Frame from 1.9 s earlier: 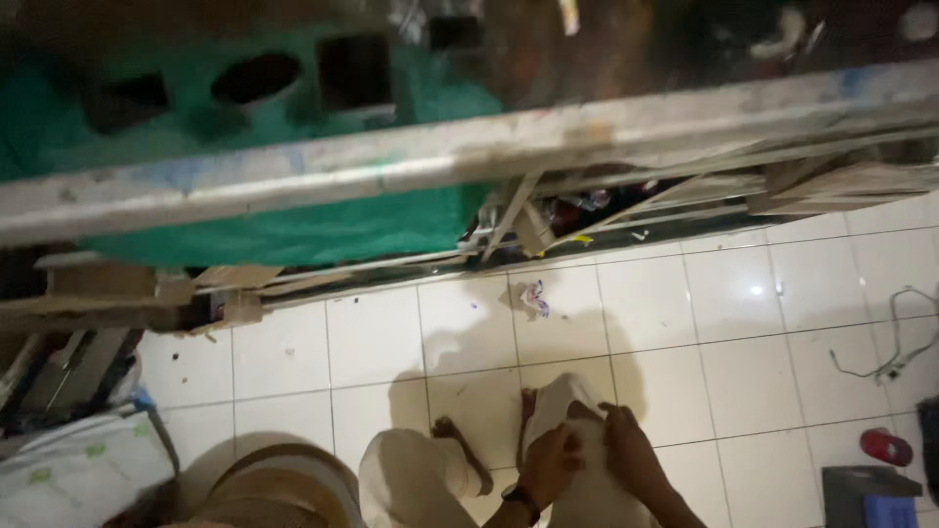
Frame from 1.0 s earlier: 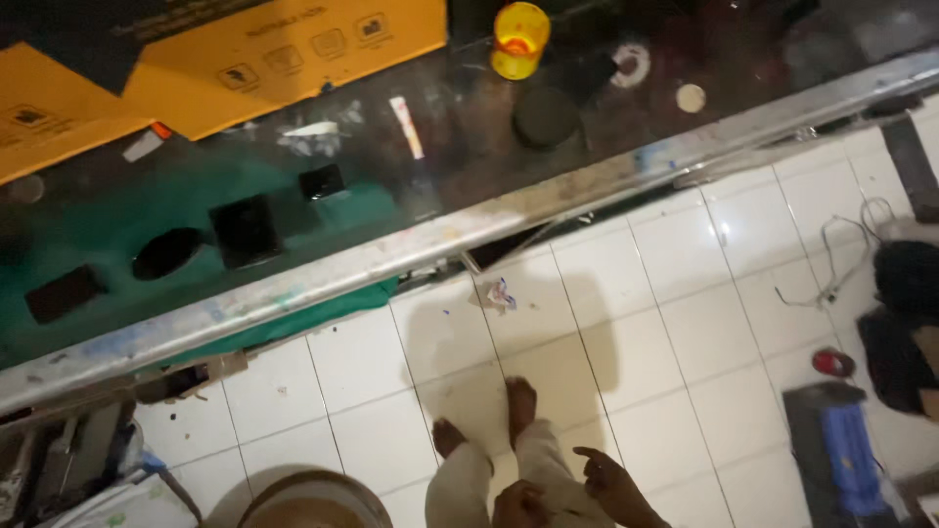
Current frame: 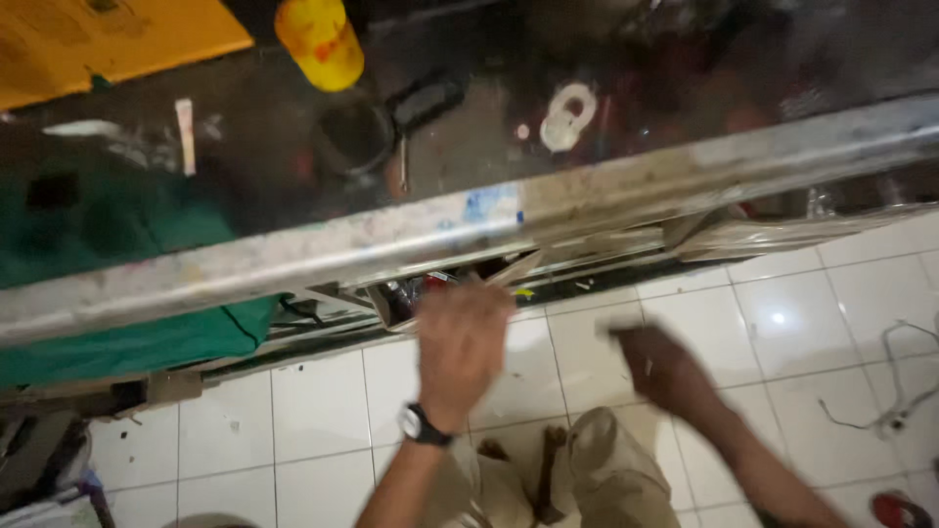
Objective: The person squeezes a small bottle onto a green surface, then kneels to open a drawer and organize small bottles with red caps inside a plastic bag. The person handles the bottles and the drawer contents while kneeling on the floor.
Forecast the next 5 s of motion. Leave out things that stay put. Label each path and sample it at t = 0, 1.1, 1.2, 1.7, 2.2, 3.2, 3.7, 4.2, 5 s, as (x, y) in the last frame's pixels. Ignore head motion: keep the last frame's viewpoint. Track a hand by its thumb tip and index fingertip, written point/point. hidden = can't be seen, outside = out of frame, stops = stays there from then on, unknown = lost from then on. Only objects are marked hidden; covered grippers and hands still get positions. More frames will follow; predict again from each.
large cardboard box with taped dividers: (770, 227) (770, 227) (770, 227) (770, 227) (820, 227) (815, 258) (818, 256) (816, 261) (816, 251)
left hand: (506, 311)/(514, 294) (477, 253)/(447, 239) (471, 249)/(439, 237) (454, 233)/(422, 222) (438, 230)/(406, 222) (325, 198)/(333, 187) unknown
right hand: (630, 355)/(610, 327) (742, 154)/(727, 137) (786, 163)/(768, 135) (817, 119)/(792, 96) (746, 241)/(756, 236) (731, 334)/(734, 332) (736, 338)/(734, 329) (733, 335)/(738, 336) (831, 344)/(830, 337)

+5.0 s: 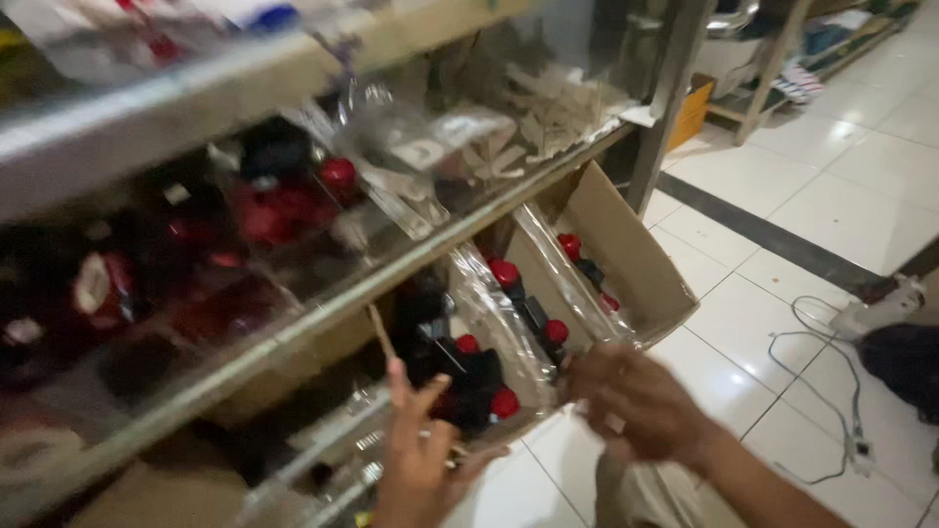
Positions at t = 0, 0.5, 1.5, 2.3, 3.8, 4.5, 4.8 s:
large cardboard box with taped dividers: (528, 301) (505, 322) (509, 323) (518, 323) (555, 315) (585, 321) (585, 321)
black square stamp with red handle: hidden (614, 271) (596, 282) (636, 246) (532, 355) hidden hidden
black square stamp cover: hidden hidden hidden (632, 247) (518, 341) hidden hidden
left hand: (502, 452)/(450, 442) (488, 449)/(456, 446) (501, 438)/(474, 441) (501, 442)/(476, 455) (469, 370)/(472, 352) unknown
right hand: (581, 393)/(565, 385) (636, 227)/(617, 202) (602, 306)/(600, 290) (648, 274)/(604, 225) (543, 380)/(495, 285) unknown

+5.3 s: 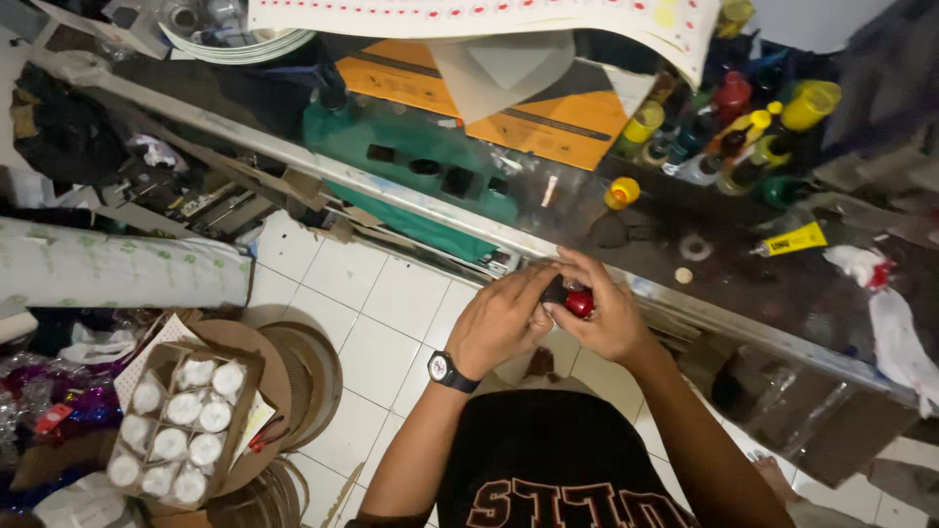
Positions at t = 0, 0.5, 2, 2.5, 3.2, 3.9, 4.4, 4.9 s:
black square stamp with red handle: (569, 298) (502, 260) (507, 184) (496, 181) (470, 233) (533, 187) (514, 183) (466, 248)
black square stamp cover: (553, 292) (486, 255) (400, 250) (401, 248) (426, 232) (389, 259) (357, 265) (446, 242)
left hand: (546, 307)/(560, 268) (476, 269)/(490, 235) (405, 264)/(409, 231) (396, 260)/(405, 224) (426, 261)/(423, 200) (385, 267)/(389, 237) (355, 274)/(359, 246) (438, 261)/(433, 218)
right hand: (547, 309)/(557, 243) (487, 275)/(501, 219) (506, 195)/(509, 177) (492, 191)/(499, 174) (466, 259)/(468, 206) (517, 200)/(526, 178) (508, 190)/(508, 170) (446, 270)/(454, 227)

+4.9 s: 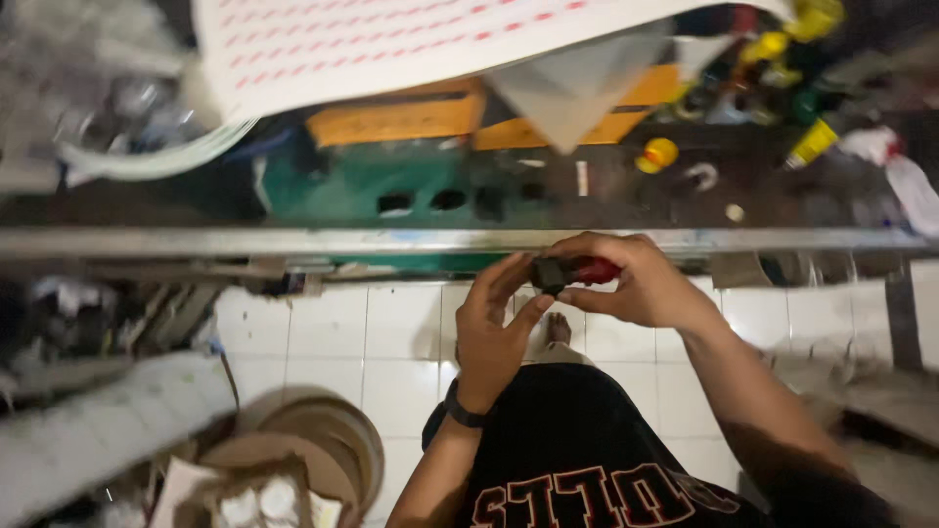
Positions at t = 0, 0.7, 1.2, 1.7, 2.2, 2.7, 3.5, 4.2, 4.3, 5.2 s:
large cardboard box with taped dividers: (803, 265) (803, 265) (803, 265) (803, 265) (803, 265) (803, 265) (783, 277) (772, 271) (773, 271) (826, 270)
black square stamp with red handle: (572, 271) (667, 319) (642, 379) (713, 411) (810, 427) (860, 285) (844, 312) (817, 294) (812, 295) hidden
black square stamp cover: (546, 274) (646, 307) (684, 369) (706, 405) (800, 421) (819, 371) (844, 307) hidden hidden hidden
left hand: (548, 298)/(516, 254) (634, 325)/(641, 286) (589, 379)/(592, 367) (587, 428)/(589, 430) (715, 484)/(714, 486) (761, 307)/(766, 283) (717, 325)/(712, 322) (706, 321)/(706, 321) (710, 322)/(709, 321) (781, 290)/(774, 280)
right hand: (558, 303)/(547, 254) (651, 328)/(657, 287) (635, 379)/(627, 366) (714, 402)/(707, 416) (809, 418)/(793, 419) (847, 285)/(857, 276) (833, 313)/(862, 305) (837, 306)/(825, 298) (831, 304)/(821, 299) (815, 278)/(868, 271)

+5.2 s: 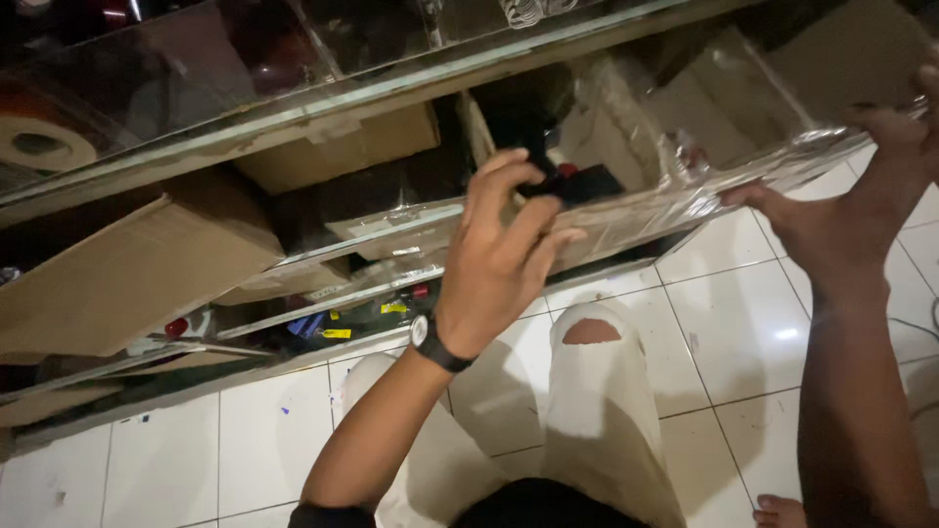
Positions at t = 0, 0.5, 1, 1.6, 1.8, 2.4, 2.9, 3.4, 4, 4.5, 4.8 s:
large cardboard box with taped dividers: (690, 132) (613, 110) (546, 155) stops
narrow cardboard box with crosswise dividers: hidden (639, 217) (644, 213) (672, 251) (677, 248) (667, 259) (668, 256) (664, 273) (656, 263) stops
left hand: (582, 233)/(558, 213) (522, 128)/(473, 108) (576, 282)/(559, 265) (628, 306)/(567, 264) (626, 337)/(575, 282) (613, 372)/(573, 308) (611, 372)/(573, 309) (614, 390)/(574, 333) (615, 394)/(575, 335) (627, 394)/(575, 334) (615, 387)/(573, 328)
right hand: (723, 192)/(853, 118) (644, 101)/(823, 21) (624, 236)/(635, 200) (662, 328)/(678, 339) (671, 339)/(678, 353) (667, 361)/(668, 371) (653, 388)/(668, 376) (656, 398)/(650, 381) (735, 296)/(745, 286) (688, 211)/(699, 216) (671, 203)/(676, 201)

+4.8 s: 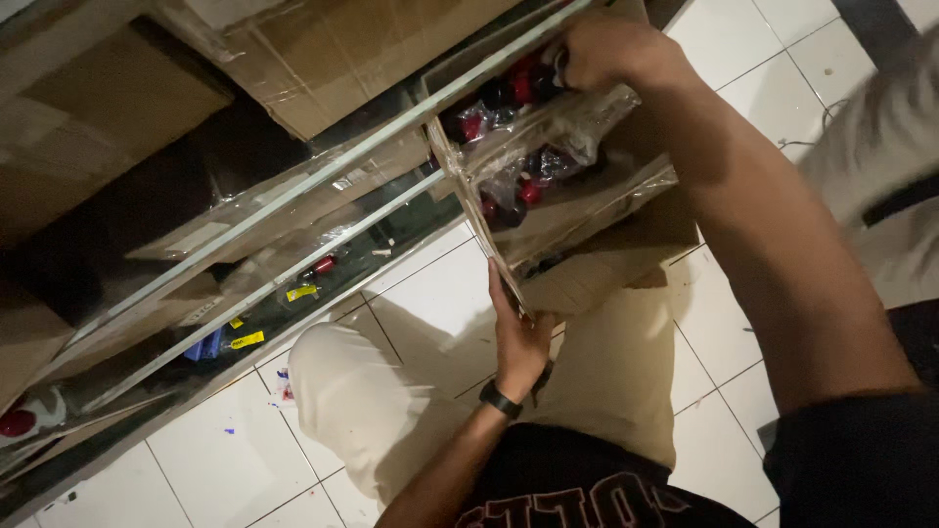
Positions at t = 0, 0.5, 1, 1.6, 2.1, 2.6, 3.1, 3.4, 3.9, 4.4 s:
narrow cardboard box with crosswise dividers: (560, 169) (556, 172) (554, 164) (547, 186) (536, 157) (525, 111) (531, 111) (542, 112) (538, 108) (532, 111)
shallow three-compartment cardboard box: (279, 213) (279, 213) (279, 213) (279, 213) (279, 213) (278, 210) (300, 217) (306, 245) (328, 256) (320, 264)
left hand: (548, 310)/(489, 261) (546, 316)/(484, 254) (545, 314)/(483, 258) (535, 306)/(472, 248) (490, 240)/(457, 203) (328, 225)/(282, 190) (311, 257)/(312, 235) (343, 320)/(356, 309) (378, 350)/(383, 341) (369, 358)/(377, 344)
right hand: (563, 75)/(568, 70) (616, 264)/(627, 278) (573, 250)/(586, 244) (580, 253)/(588, 243) (570, 228)/(636, 161) (524, 87)/(638, 42) (502, 108)/(602, 61) (503, 120)/(601, 70) (519, 134)/(592, 81) (478, 205)/(486, 169)

